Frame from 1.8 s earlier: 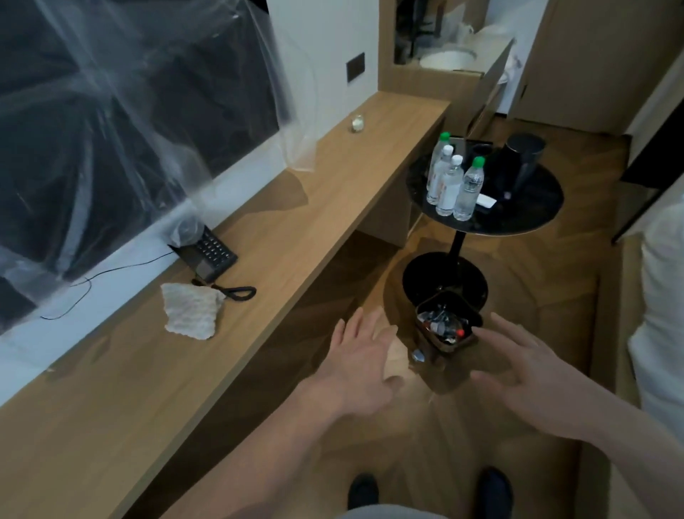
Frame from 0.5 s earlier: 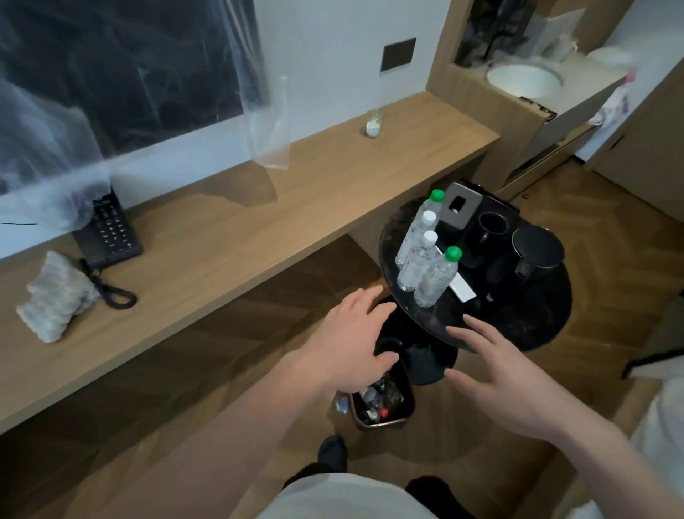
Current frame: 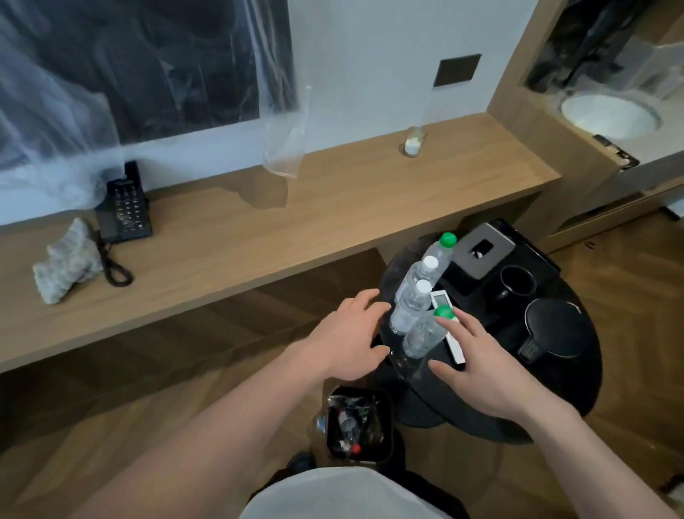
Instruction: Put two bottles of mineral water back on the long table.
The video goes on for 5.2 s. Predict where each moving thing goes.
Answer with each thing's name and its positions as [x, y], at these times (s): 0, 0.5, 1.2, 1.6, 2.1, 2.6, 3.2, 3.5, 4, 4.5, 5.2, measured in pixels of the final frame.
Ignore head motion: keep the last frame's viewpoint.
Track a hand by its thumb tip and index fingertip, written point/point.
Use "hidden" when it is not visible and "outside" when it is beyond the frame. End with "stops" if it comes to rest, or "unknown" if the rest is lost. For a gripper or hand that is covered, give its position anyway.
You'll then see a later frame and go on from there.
clear water bottle with white cap: [410, 308] [418, 311] [398, 346] [337, 447] outside outside outside outside outside outside outside
clear water bottle with green cap: [426, 333] [433, 334] [435, 343] [401, 405] outside outside outside outside outside outside outside
left hand: [389, 344]/[390, 298] [419, 322]/[430, 283] [407, 349]/[414, 340] [337, 443]/[340, 432] outside outside outside outside outside outside outside
right hand: [429, 360]/[436, 313] [453, 332]/[440, 306] [454, 344]/[448, 334] [408, 410]/[398, 397] outside outside outside outside outside outside outside

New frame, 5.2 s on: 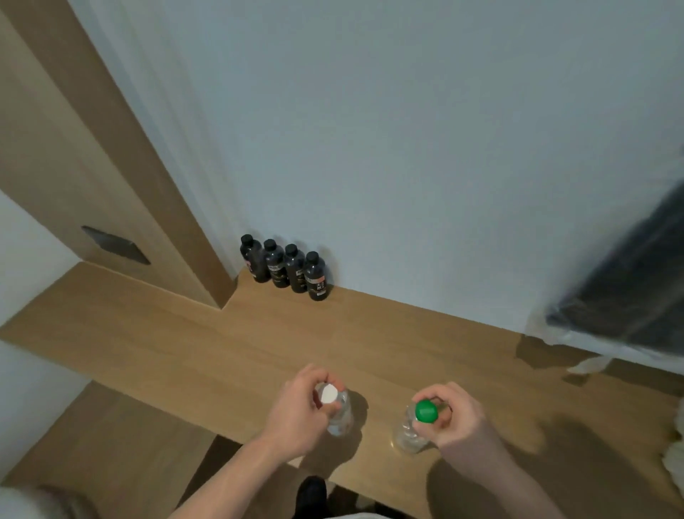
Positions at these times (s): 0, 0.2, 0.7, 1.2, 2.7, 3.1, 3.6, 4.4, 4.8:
clear water bottle with white cap: [337, 411] [335, 379] [337, 329] [339, 285] [343, 281] stops
clear water bottle with green cap: [416, 427] [412, 410] [407, 394] [387, 336] [363, 283] stops
left hand: [340, 401]/[341, 392] [333, 370]/[337, 360] [331, 312]/[336, 302] [335, 267]/[341, 259] [331, 257]/[342, 246] [293, 260]/[299, 243] [268, 341]/[281, 304] outside outside
right hand: [415, 429]/[414, 406] [403, 405]/[405, 388] [396, 374]/[402, 356] [379, 315]/[382, 299] [360, 270]/[365, 243] [339, 284]/[350, 250] [318, 359]/[336, 313] outside unknown

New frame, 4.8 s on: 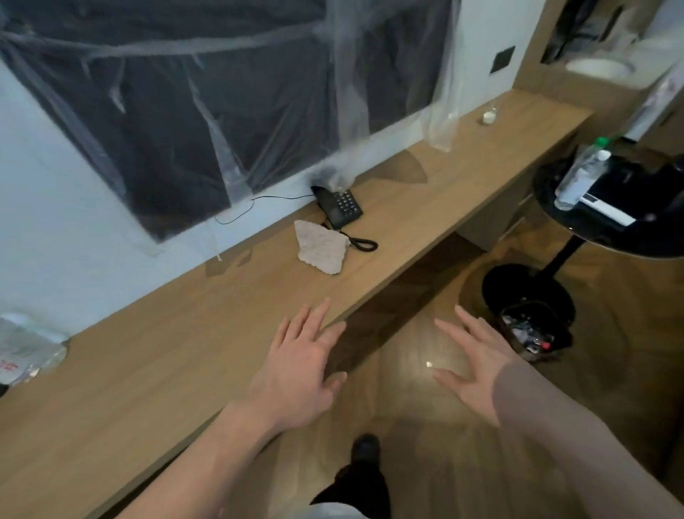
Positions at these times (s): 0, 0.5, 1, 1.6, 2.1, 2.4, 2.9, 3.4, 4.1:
clear water bottle with white cap: [580, 182] [580, 182] [580, 182] [580, 182] [580, 182] [580, 182] [574, 182] [574, 197] [599, 251]
clear water bottle with green cap: [588, 156] [588, 156] [588, 156] [588, 156] [588, 156] [588, 156] [589, 160] [586, 175] [618, 206]
left hand: [348, 367]/[348, 312] [498, 289]/[495, 246] [599, 250]/[590, 218] [668, 245]/[633, 216] [659, 199]/[632, 176] [643, 194]/[614, 175] [634, 167]/[610, 146] [622, 170]/[617, 161] [662, 204]/[666, 196]
right hand: [430, 363]/[435, 312] [568, 289]/[566, 251] [677, 268]/[668, 238] outside outside [682, 170]/[655, 152] [629, 152]/[605, 137] [616, 160]/[607, 156] [649, 184]/[650, 177]

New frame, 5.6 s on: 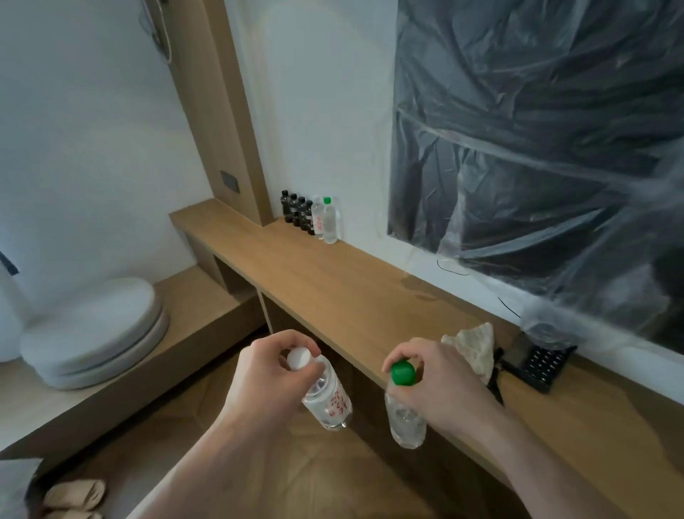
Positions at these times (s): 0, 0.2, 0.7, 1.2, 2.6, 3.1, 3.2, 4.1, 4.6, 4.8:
clear water bottle with white cap: [323, 391] [287, 359] [246, 294] [275, 267] [317, 254] [334, 237] [336, 234] [341, 224] stops
clear water bottle with green cap: [405, 406] [363, 364] [299, 313] [318, 277] [336, 263] [334, 261] [334, 260] [341, 254] [349, 231] [348, 231]
left hand: [322, 360]/[318, 356] [288, 324]/[288, 319] [247, 266]/[245, 262] [275, 240]/[274, 237] [310, 240]/[312, 237] [331, 220]/[332, 216] [335, 217]/[335, 213] [337, 207]/[344, 202] stops
right hand: [388, 386]/[388, 373] [354, 344]/[354, 331] [294, 297]/[294, 287] [311, 258]/[310, 250] [334, 243]/[336, 241] [330, 243]/[333, 240] [330, 241]/[333, 239] [339, 231]/[340, 228] [345, 213]/[347, 211] [343, 213]/[344, 209]

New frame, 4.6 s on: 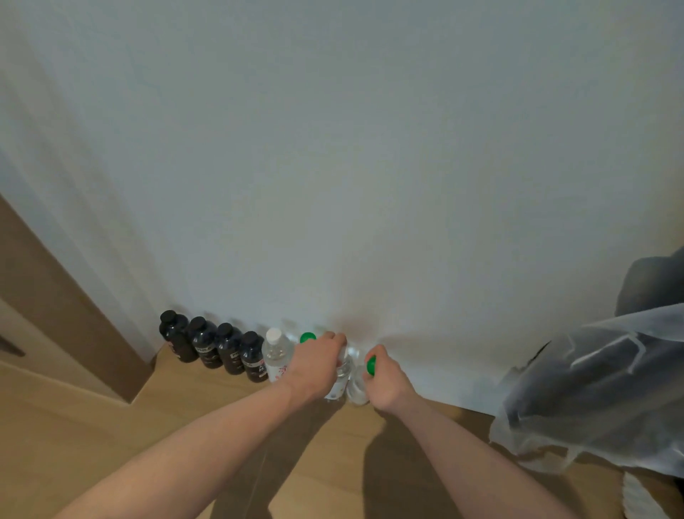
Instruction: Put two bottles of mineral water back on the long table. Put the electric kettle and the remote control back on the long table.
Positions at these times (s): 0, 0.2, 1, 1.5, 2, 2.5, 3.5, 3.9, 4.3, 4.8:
left hand: [331, 356]/[341, 340] [326, 354]/[337, 335] [315, 437]/[327, 404] outside/[380, 499] outside unknown
right hand: [369, 371]/[369, 362] [360, 367]/[358, 356] [377, 439]/[385, 394] outside unknown

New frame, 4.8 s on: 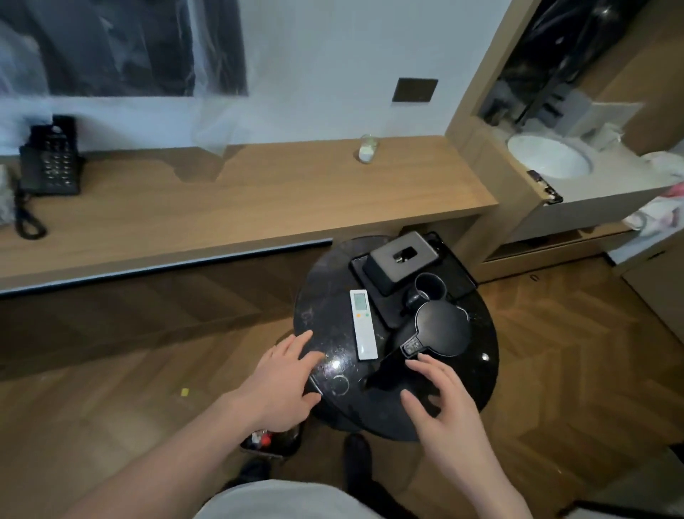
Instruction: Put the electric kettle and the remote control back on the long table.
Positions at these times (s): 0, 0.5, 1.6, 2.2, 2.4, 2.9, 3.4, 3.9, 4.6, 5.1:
black electric kettle: [436, 332] [436, 332] [436, 332] [425, 333] [426, 329] [363, 350] [278, 402] outside outside hidden
white remote control: [363, 324] [362, 324] [363, 309] [467, 305] [489, 311] [463, 346] [397, 361] [226, 412] outside outside
left hand: [321, 388]/[325, 345] [371, 361]/[369, 342] [362, 334]/[365, 333] [441, 364]/[409, 339] [432, 357]/[421, 358] [388, 396]/[380, 407] [305, 455]/[305, 480] outside unknown
right hand: [403, 395]/[404, 365] [444, 346]/[438, 323] [450, 338]/[445, 320] [472, 304]/[467, 293] [484, 312]/[489, 306] [467, 357]/[465, 348] [401, 381]/[388, 359] [191, 485]/[181, 422] outside outside

